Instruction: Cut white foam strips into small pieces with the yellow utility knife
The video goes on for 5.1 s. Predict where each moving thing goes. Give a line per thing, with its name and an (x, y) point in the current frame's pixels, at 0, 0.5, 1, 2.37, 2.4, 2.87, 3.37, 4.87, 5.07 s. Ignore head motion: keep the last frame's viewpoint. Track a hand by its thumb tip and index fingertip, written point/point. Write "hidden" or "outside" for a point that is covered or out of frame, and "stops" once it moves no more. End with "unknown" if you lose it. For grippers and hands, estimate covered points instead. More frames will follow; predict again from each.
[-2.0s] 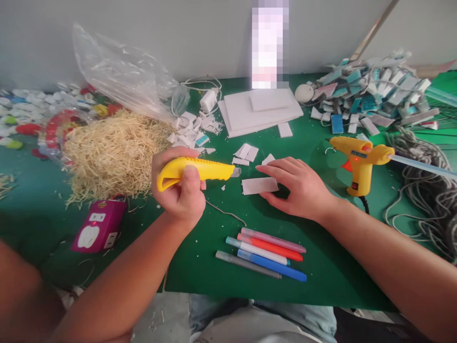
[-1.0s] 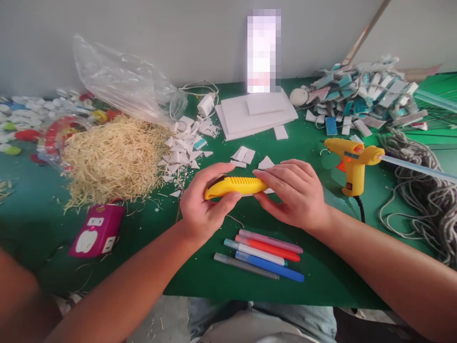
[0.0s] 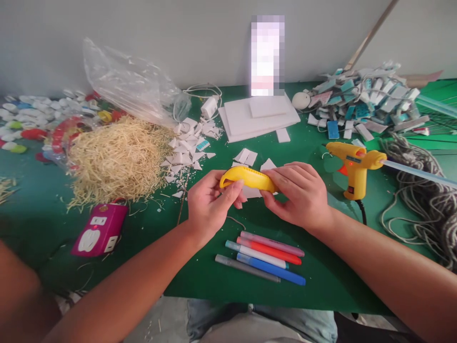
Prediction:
yellow utility knife: (248, 178) (248, 181) (248, 180) (177, 162) (177, 162) (194, 170) (211, 180) (231, 192) (231, 192)
white foam strip: (255, 192) (255, 192) (255, 192) (255, 192) (255, 192) (257, 186) (256, 181) (261, 183) (260, 183)
left hand: (247, 179)/(237, 184) (247, 187)/(245, 185) (247, 184)/(245, 189) (154, 146)/(179, 156) (159, 148)/(181, 157) (180, 162)/(201, 161) (232, 176)/(223, 161) (247, 188)/(248, 176) (247, 187)/(249, 176)
right hand: (264, 187)/(258, 177) (261, 187)/(258, 175) (262, 188)/(258, 176) (271, 182)/(271, 175) (269, 185)/(270, 175) (269, 190)/(268, 182) (264, 193)/(266, 180) (262, 191)/(260, 173) (260, 192)/(262, 177)

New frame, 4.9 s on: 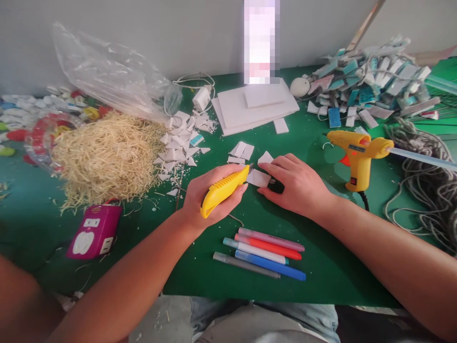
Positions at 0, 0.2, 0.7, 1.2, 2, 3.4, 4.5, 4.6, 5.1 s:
yellow utility knife: (226, 189) (226, 189) (227, 190) (228, 191) (215, 188) (198, 205) (215, 205) stops
white foam strip: (257, 178) (257, 178) (257, 178) (257, 178) (254, 176) (251, 190) (254, 184) stops
left hand: (242, 183)/(244, 170) (242, 183)/(244, 171) (244, 183)/(245, 173) (244, 185)/(245, 174) (232, 177)/(235, 167) (222, 191)/(225, 185) (234, 195)/(240, 189) stops
right hand: (260, 186)/(257, 167) (258, 187)/(259, 171) (259, 183)/(262, 177) (259, 183)/(262, 179) (259, 184)/(262, 179) (245, 204)/(253, 179) (265, 194)/(245, 168) (264, 195)/(244, 169) (264, 195)/(243, 172)

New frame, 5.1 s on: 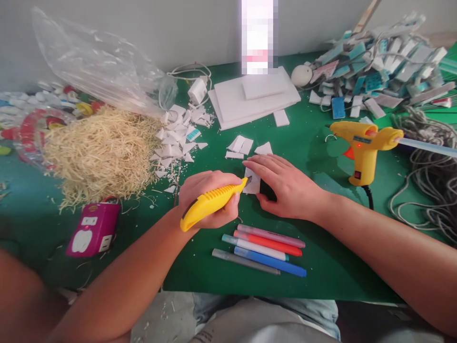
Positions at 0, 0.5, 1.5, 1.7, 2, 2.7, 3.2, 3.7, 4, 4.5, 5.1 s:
yellow utility knife: (214, 201) (214, 202) (195, 216) (204, 209) (199, 200) (195, 196) (211, 187) (221, 189) (224, 191) (227, 193) (230, 198)
thin white foam sliver: (234, 155) (234, 155) (234, 155) (234, 155) (234, 155) (227, 154) (206, 154) stops
left hand: (234, 189)/(239, 185) (234, 190)/(239, 186) (224, 199)/(233, 196) (227, 194)/(236, 191) (222, 184)/(225, 180) (215, 181)/(218, 177) (230, 177)/(232, 171) (240, 180)/(239, 172) (243, 182)/(242, 174) (247, 184)/(247, 178) (248, 187)/(250, 182)
right hand: (263, 191)/(241, 167) (263, 190)/(242, 166) (263, 191)/(242, 166) (260, 190)/(242, 165) (261, 190)/(243, 163) (266, 184)/(245, 158) (263, 183)/(252, 159) (257, 182)/(258, 177) stops

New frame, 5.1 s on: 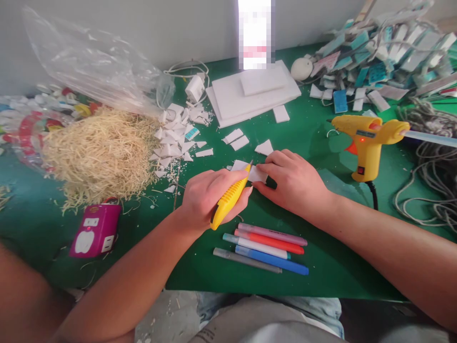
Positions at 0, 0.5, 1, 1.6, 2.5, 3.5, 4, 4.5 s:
yellow utility knife: (230, 197) (230, 196) (229, 198) (231, 199) (231, 202) (226, 208) (217, 214) (229, 195)
left hand: (247, 186)/(250, 180) (247, 184)/(250, 180) (244, 184)/(249, 181) (246, 185)/(250, 182) (246, 187)/(249, 183) (241, 190)/(245, 188) (237, 192)/(242, 189) (247, 183)/(250, 178)

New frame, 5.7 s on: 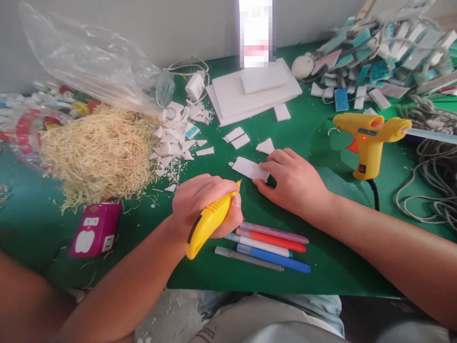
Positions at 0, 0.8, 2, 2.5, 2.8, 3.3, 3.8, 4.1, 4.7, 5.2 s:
yellow utility knife: (212, 218) (215, 178) (228, 174) (222, 186) (229, 189) (236, 194) (233, 191) (235, 194) (230, 202) (216, 199)
left hand: (234, 191)/(241, 192) (236, 171)/(236, 155) (249, 187)/(239, 150) (232, 184)/(240, 163) (238, 185)/(246, 167) (252, 181)/(255, 174) (251, 174)/(256, 164) (249, 174)/(257, 168) (245, 178)/(255, 173) (232, 175)/(243, 163)
right hand: (259, 176)/(261, 174) (260, 177)/(253, 160) (261, 182)/(252, 154) (262, 171)/(255, 154) (259, 172)/(256, 166) (257, 174)/(256, 173) (256, 174)/(255, 174) (256, 173)/(256, 175) (255, 172)/(256, 173) (257, 174)/(254, 169)

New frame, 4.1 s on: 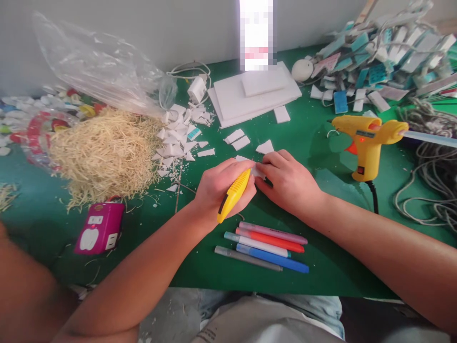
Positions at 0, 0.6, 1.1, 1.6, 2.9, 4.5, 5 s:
yellow utility knife: (234, 194) (229, 202) (216, 199) (214, 179) (262, 194) hidden (184, 188)
white foam strip: (255, 169) (254, 169) (257, 171) (257, 173) (251, 182) stops
white foam offcut: hidden hidden hidden (241, 150) (205, 140) stops
left hand: (248, 175)/(257, 169) (244, 178)/(254, 174) (232, 176)/(243, 164) (237, 168)/(233, 145) (218, 154)/(223, 141) unknown
right hand: (256, 174)/(256, 176) (255, 173)/(256, 174) (257, 175)/(254, 170) (256, 179)/(255, 166) (272, 168)/(258, 162) (267, 186)/(244, 169) (266, 186)/(247, 168)

